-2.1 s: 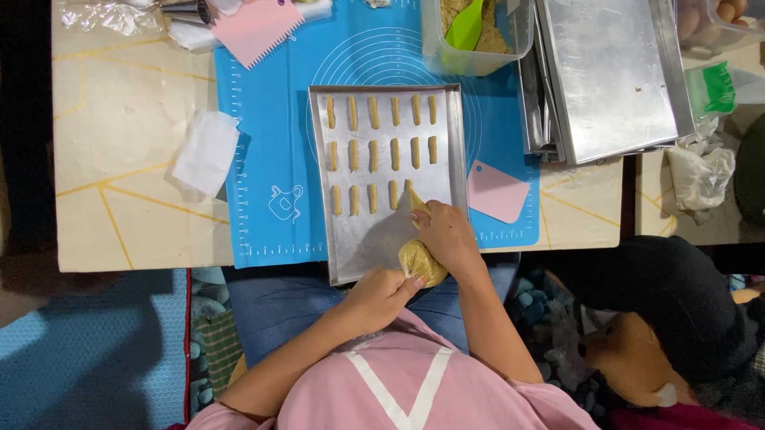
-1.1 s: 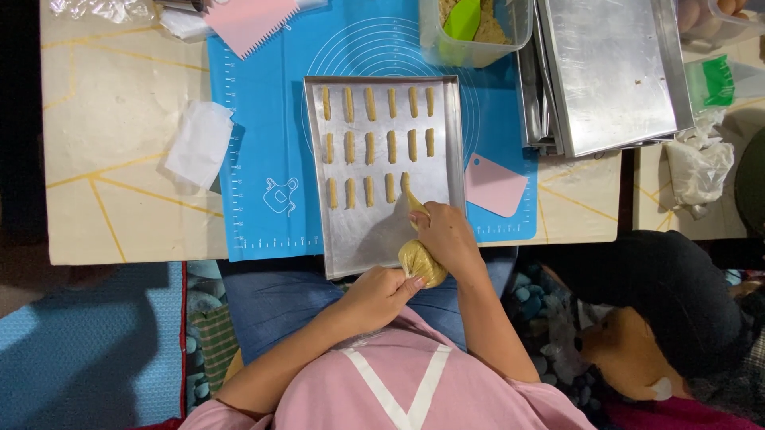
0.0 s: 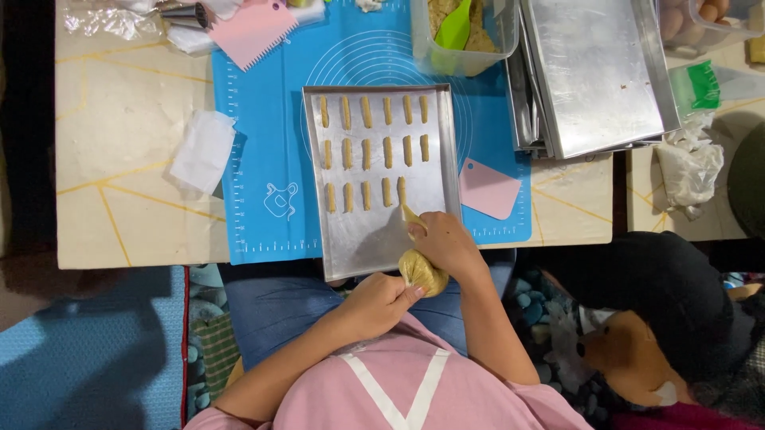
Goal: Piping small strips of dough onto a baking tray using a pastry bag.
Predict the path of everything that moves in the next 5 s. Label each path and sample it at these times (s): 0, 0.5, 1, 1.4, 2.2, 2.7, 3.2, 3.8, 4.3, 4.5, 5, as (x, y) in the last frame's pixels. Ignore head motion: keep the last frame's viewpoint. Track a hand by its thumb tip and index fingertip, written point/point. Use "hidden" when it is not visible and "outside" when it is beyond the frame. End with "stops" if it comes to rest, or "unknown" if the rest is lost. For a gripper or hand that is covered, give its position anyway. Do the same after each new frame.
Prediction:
plastic piping bag of yellow dough: (422, 264) (428, 267) (435, 260) (432, 255) (428, 241) (429, 242) (431, 246) (433, 250) (435, 255) (435, 256) (447, 255)
left hand: (422, 282)/(390, 312) (430, 303)/(394, 315) (442, 292)/(407, 306) (435, 275)/(405, 300) (430, 260)/(404, 290) (430, 260)/(405, 291) (434, 265)/(403, 294) (436, 265)/(404, 295) (437, 268)/(406, 298) (437, 269)/(408, 301) (446, 271)/(418, 299)
right hand: (416, 226)/(417, 236) (455, 245)/(434, 216) (443, 222)/(431, 225) (432, 221)/(433, 212) (428, 204)/(432, 214) (427, 206)/(430, 215) (424, 209)/(431, 219) (428, 215)/(432, 224) (432, 222)/(432, 226) (432, 221)/(433, 227) (441, 214)/(447, 220)

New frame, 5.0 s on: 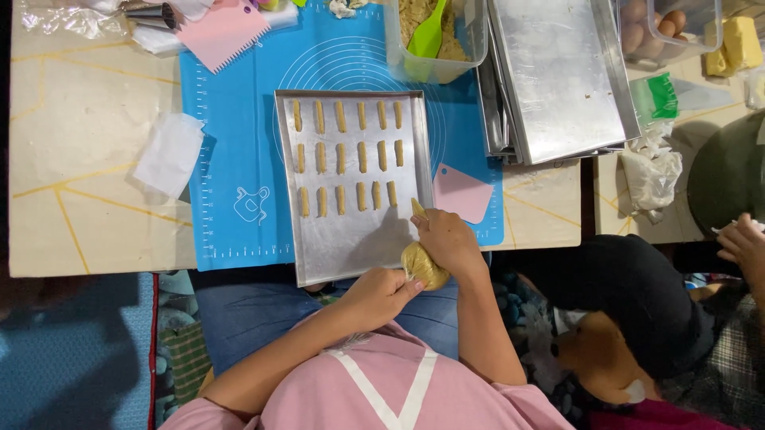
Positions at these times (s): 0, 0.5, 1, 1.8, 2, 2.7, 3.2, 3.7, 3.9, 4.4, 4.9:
plastic piping bag of yellow dough: (422, 260) (424, 247) (419, 245) (425, 253) (425, 255) (427, 256) (413, 272) (366, 295) (345, 290) (248, 261) (262, 262)
left hand: (421, 276)/(393, 305) (423, 263)/(397, 291) (422, 259)/(398, 289) (425, 270)/(400, 298) (427, 272)/(400, 299) (424, 273)/(398, 302) (401, 295)/(403, 316) (351, 311)/(333, 336) (327, 309)/(314, 330) (228, 297)/(231, 313) (245, 296)/(247, 316)
right hand: (416, 220)/(423, 226) (421, 207)/(427, 212) (416, 204)/(427, 214) (419, 215)/(431, 225) (421, 217)/(430, 227) (425, 223)/(432, 230) (441, 240)/(426, 213) (397, 277)/(381, 255) (387, 278)/(376, 250) (396, 253)/(376, 280) (390, 255)/(388, 291)

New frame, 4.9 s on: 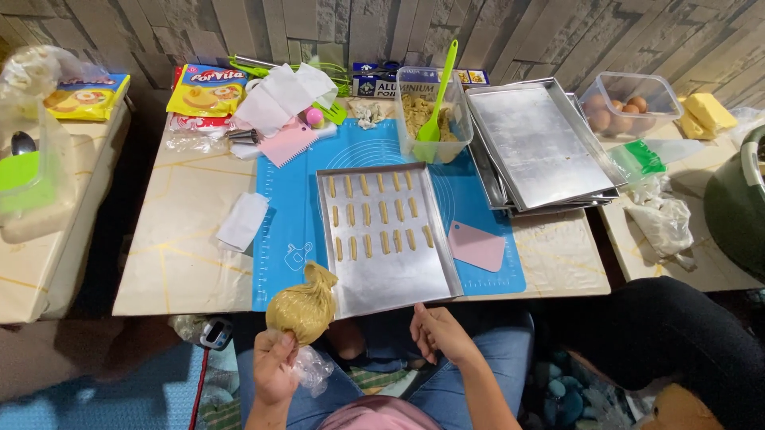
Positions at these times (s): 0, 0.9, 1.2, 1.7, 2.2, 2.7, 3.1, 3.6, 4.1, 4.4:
plastic piping bag of yellow dough: (302, 308) (403, 313) (409, 319) (430, 326) (422, 343) (425, 334) (407, 350) (361, 358) (353, 350) (350, 338)
left hand: (287, 337)/(287, 360) (389, 338)/(399, 328) (398, 352)/(405, 350) (417, 374)/(409, 391) (399, 371)/(393, 407) (418, 367)/(406, 398) (404, 384)/(388, 402) (344, 373)/(348, 393) (329, 345)/(324, 369) (326, 331)/(324, 353)
right hand: (415, 301)/(417, 339) (435, 296)/(407, 284) (421, 299)/(427, 293) (444, 280)/(448, 270) (440, 318)/(422, 284) (439, 295)/(428, 281) (410, 300)/(404, 310) (370, 310)/(358, 324) (351, 304)/(346, 324) (346, 294)/(345, 319)

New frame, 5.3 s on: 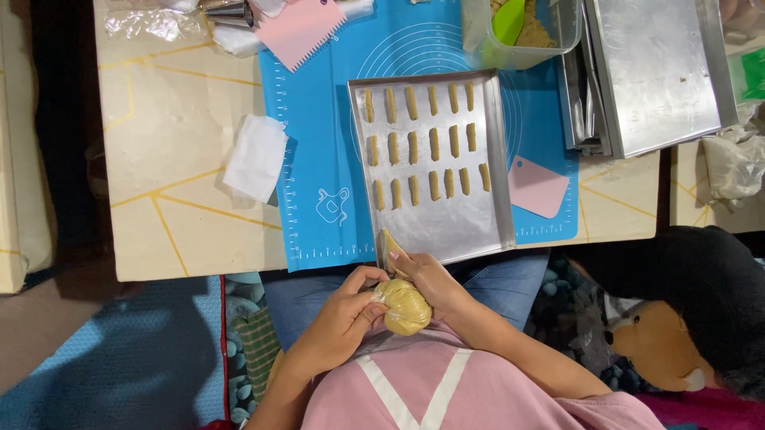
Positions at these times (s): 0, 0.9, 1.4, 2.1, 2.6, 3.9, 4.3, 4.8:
plastic piping bag of yellow dough: (402, 302) (407, 312) (408, 314) (412, 321) (421, 308) (423, 312) stops
left hand: (382, 302)/(380, 319) (387, 311)/(379, 335) (387, 315)/(376, 336) (387, 314)/(381, 340) (399, 315)/(393, 334) (401, 319)/(396, 337) (404, 324)/(395, 340) (405, 322)/(390, 341)
right hand: (390, 250)/(389, 276) (395, 258)/(393, 285) (394, 265)/(393, 291) (398, 275)/(388, 299) (410, 254)/(415, 280) (411, 257)/(416, 284) (411, 263)/(419, 288) (409, 267)/(417, 291)

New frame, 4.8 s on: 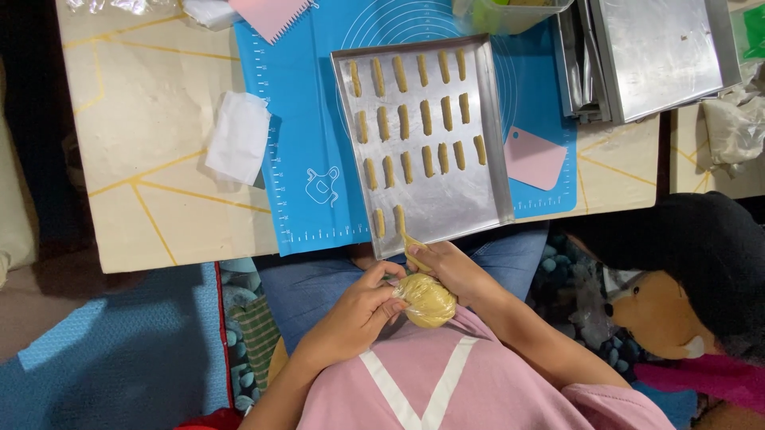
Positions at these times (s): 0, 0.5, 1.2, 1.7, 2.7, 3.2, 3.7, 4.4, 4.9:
plastic piping bag of yellow dough: (424, 295) (435, 300) (433, 287) (331, 285) (330, 291) (433, 287) (448, 270) (456, 277) (441, 281)
left hand: (403, 301)/(390, 321) (417, 303)/(407, 321) (414, 303)/(415, 331) (319, 305)/(331, 332) (340, 322)/(355, 354) (418, 321)/(422, 353) (430, 295)/(436, 327) (438, 292)/(438, 322) (425, 291)/(411, 312)
right hand: (406, 246)/(415, 270) (417, 255)/(422, 281) (449, 243)/(420, 239) (423, 235)/(412, 217) (409, 237)/(414, 227) (458, 230)/(399, 225) (452, 228)/(448, 210) (463, 236)/(438, 237) (439, 246)/(442, 263)

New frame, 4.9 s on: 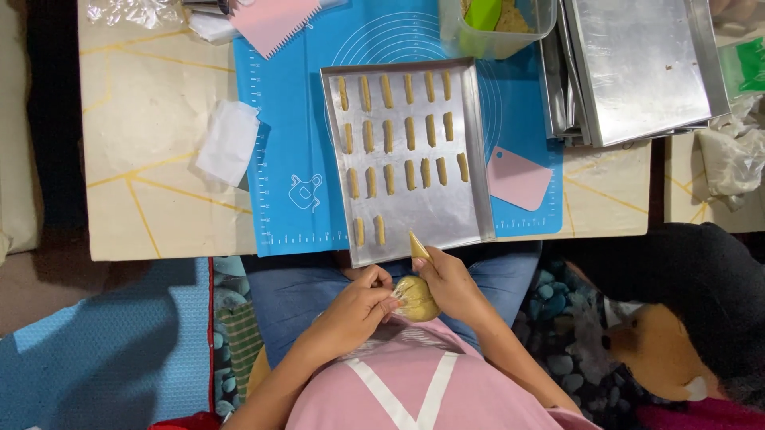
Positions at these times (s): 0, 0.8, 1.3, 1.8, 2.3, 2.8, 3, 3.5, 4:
plastic piping bag of yellow dough: (416, 293) (417, 284) (390, 291) (397, 242) (396, 248) (391, 235) (388, 234) (390, 234) (394, 238)
metal baking tray with dough strips: (408, 158) (405, 160) (366, 164) (373, 113) stops
left hand: (397, 300)/(382, 321) (397, 295)/(388, 310) (370, 304)/(363, 317) (380, 249)/(371, 265) (377, 254)/(359, 279) (368, 247)/(358, 265) (366, 246)/(356, 258) (370, 250)/(358, 258) (374, 254)/(363, 262)
right hand: (418, 258)/(420, 275) (440, 248)/(428, 255) (406, 253)/(403, 261) (414, 199)/(407, 212) (403, 210)/(401, 204) (390, 198)/(395, 201) (386, 196)/(393, 201) (383, 192)/(391, 203) (387, 198)/(395, 209)

